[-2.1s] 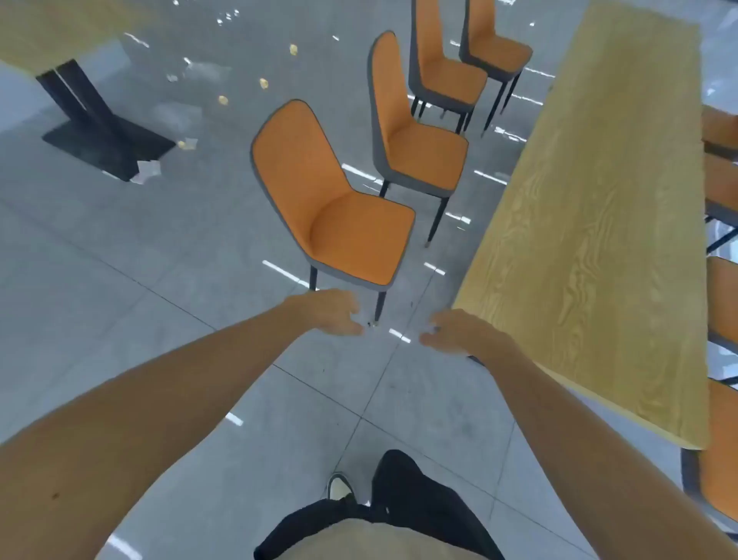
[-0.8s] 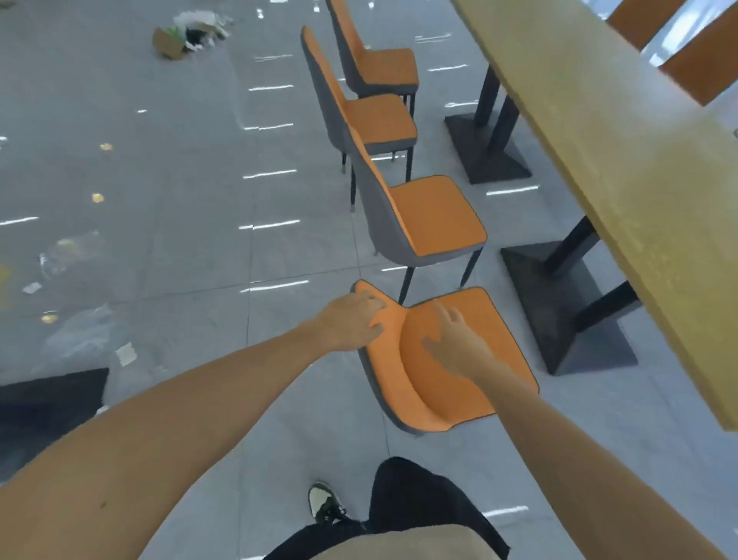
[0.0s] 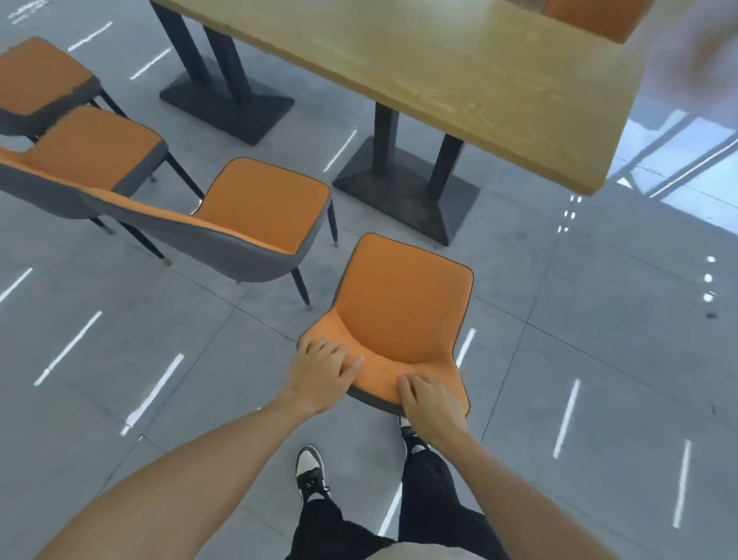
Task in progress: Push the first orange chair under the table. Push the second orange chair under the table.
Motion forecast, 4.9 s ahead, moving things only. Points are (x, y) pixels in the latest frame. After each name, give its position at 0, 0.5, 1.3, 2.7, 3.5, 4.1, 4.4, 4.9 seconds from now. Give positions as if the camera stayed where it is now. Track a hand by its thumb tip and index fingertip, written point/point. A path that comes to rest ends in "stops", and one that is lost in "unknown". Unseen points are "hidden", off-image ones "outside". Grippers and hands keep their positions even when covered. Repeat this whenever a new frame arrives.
orange chair with grey back: (394, 323) (397, 318) (425, 219) (411, 217) stops
orange chair with grey back: (236, 225) (236, 225) (236, 225) (236, 225) (253, 215) (296, 182) (310, 167) (315, 166)
left hand: (358, 356)/(342, 366) (355, 339)/(336, 354) (399, 189)/(384, 197) (201, 158)/(212, 162) (161, 183)/(141, 193) (223, 130)/(207, 144) (246, 100)/(234, 117) (235, 94)/(236, 116)
right hand: (403, 381)/(407, 401) (405, 369)/(406, 392) (446, 215)/(447, 235) (221, 189)/(251, 185) (189, 194)/(187, 204) (253, 148)/(253, 158) (272, 115)/(273, 130) (267, 118)/(270, 131)

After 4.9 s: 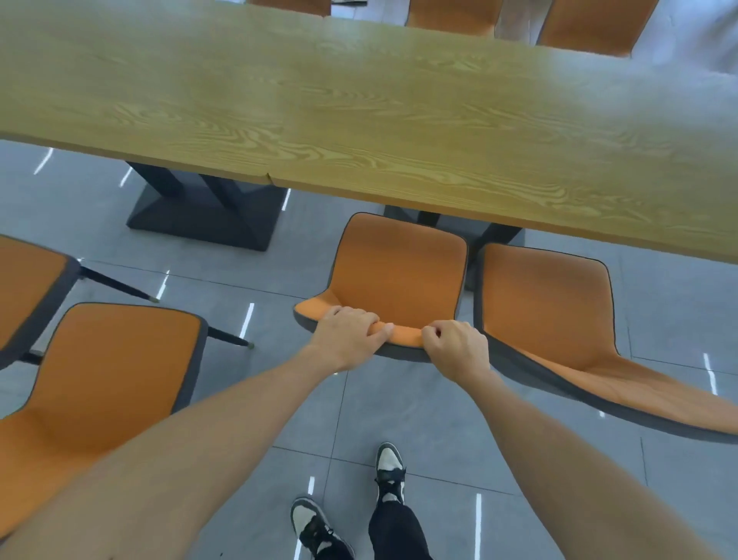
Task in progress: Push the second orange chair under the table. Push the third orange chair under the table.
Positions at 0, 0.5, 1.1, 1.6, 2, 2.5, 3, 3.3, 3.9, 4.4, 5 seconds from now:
orange chair with grey back: (390, 289) (399, 286) (409, 284) stops
orange chair with grey back: (92, 398) (92, 398) (92, 398) (113, 393) (113, 397) (137, 303) (145, 258) (149, 250) (139, 254) (131, 254) (131, 254)
orange chair with grey back: (29, 294) (29, 294) (29, 294) (29, 294) (29, 294) (29, 294) (29, 294) (29, 294) (29, 294) (29, 294) (35, 315)
left hand: (387, 322)/(373, 332) (140, 409)/(150, 374) outside outside outside outside outside outside outside outside outside
right hand: (435, 333)/(445, 350) (285, 369)/(315, 367) outside outside outside outside outside (17, 264)/(17, 287) outside/(0, 290) outside outside

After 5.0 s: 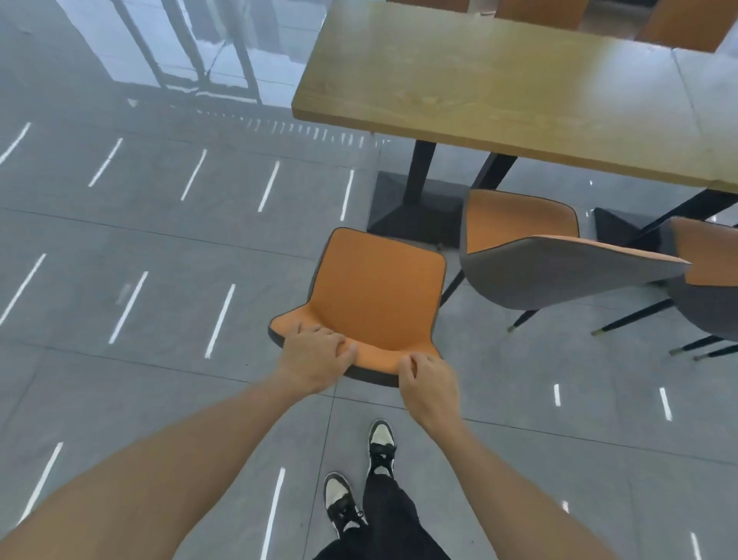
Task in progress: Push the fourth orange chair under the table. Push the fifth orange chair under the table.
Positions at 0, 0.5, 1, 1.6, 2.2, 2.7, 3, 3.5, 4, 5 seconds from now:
orange chair with grey back: (369, 309) (372, 257) (380, 203) (353, 176) stops
left hand: (350, 344)/(340, 351) (361, 258)/(340, 279) (375, 185)/(361, 207) (295, 136)/(289, 146) outside outside outside outside outside outside
right hand: (409, 359)/(406, 380) (418, 284)/(425, 298) (426, 206)/(433, 212) (354, 144)/(370, 157) outside outside outside outside outside outside

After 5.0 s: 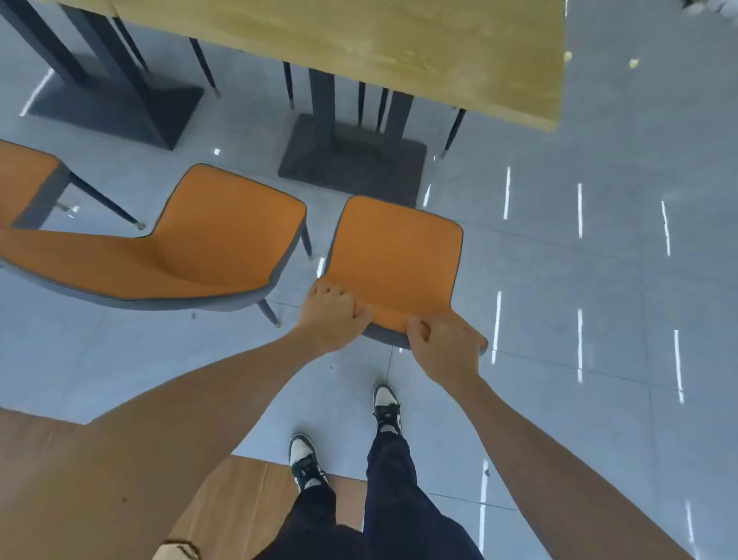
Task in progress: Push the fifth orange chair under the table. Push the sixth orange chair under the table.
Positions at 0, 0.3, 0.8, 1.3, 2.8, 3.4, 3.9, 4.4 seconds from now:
orange chair with grey back: (392, 277) (392, 279) (392, 224) (387, 196) (399, 202) stops
orange chair with grey back: (202, 252) (202, 252) (202, 252) (202, 252) (200, 243) (209, 240) (249, 179) (259, 159)
left hand: (365, 307)/(347, 321) (371, 299)/(352, 316) (383, 204)/(357, 227) (365, 152)/(342, 173) (71, 253)/(82, 269) (88, 229)/(69, 248) (169, 137)/(146, 162) (184, 97)/(164, 122)
right hand: (422, 323)/(437, 349) (426, 319)/(434, 343) (435, 220)/(442, 242) (415, 168)/(420, 187) (110, 274)/(123, 284) (119, 245)/(120, 267) (205, 150)/(209, 166) (217, 110)/(218, 120)

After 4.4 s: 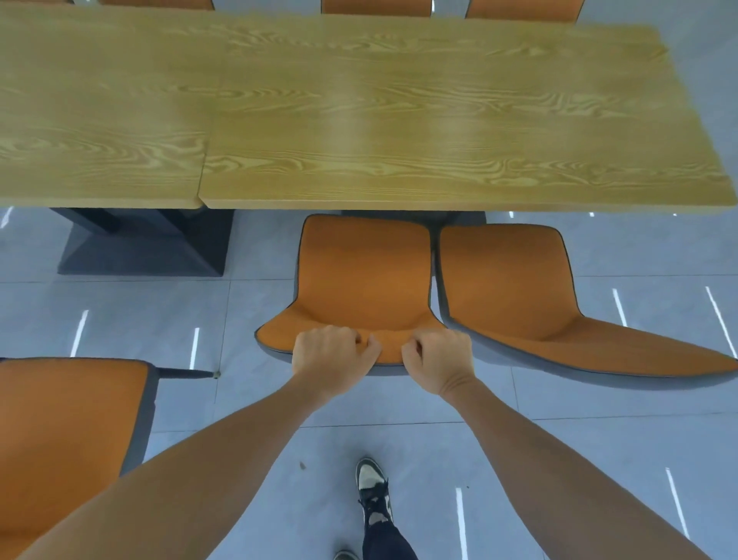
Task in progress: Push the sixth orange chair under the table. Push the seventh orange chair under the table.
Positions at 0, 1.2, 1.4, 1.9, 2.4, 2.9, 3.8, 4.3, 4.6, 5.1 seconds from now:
orange chair with grey back: (360, 296) (384, 278) stops
orange chair with grey back: (63, 445) (63, 445) (63, 445) (72, 452) (75, 438) (74, 333) (58, 297) (33, 310) (24, 314) (24, 314)
left hand: (368, 334)/(342, 365) outside outside outside outside outside outside outside outside outside
right hand: (417, 343)/(430, 361) outside outside outside outside outside outside outside outside outside

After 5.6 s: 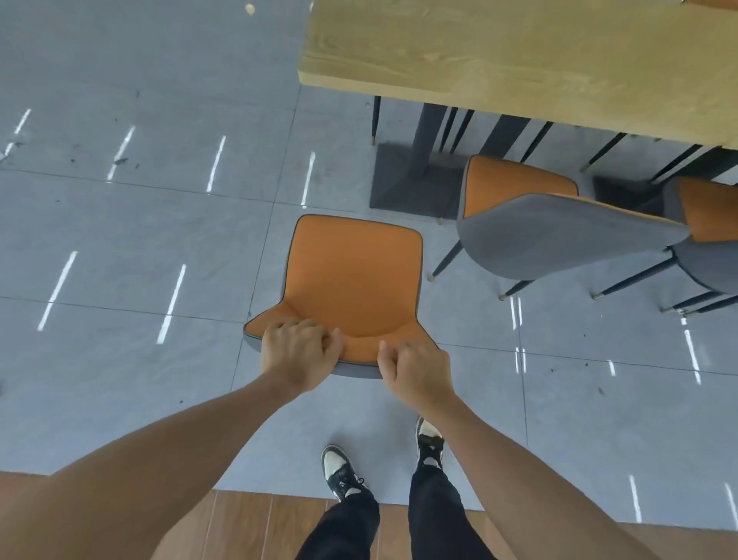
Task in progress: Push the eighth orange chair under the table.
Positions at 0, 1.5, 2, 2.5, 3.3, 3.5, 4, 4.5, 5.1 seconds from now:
orange chair with grey back: (346, 298) (385, 193) (385, 191) (388, 196) (406, 198) stops
left hand: (331, 330)/(312, 361) (396, 157)/(382, 180) (450, 202)/(439, 188) (451, 197)/(457, 200) (476, 200)/(484, 202) (476, 203)/(483, 205) (473, 203)/(478, 202) (479, 200)/(483, 201) (484, 203)/(483, 201)
right hand: (388, 342)/(406, 372) (445, 172)/(455, 189) (548, 218)/(559, 194) (583, 221)/(573, 218) (603, 227)/(595, 223) (603, 219)/(590, 215) (602, 222)/(594, 217) stops

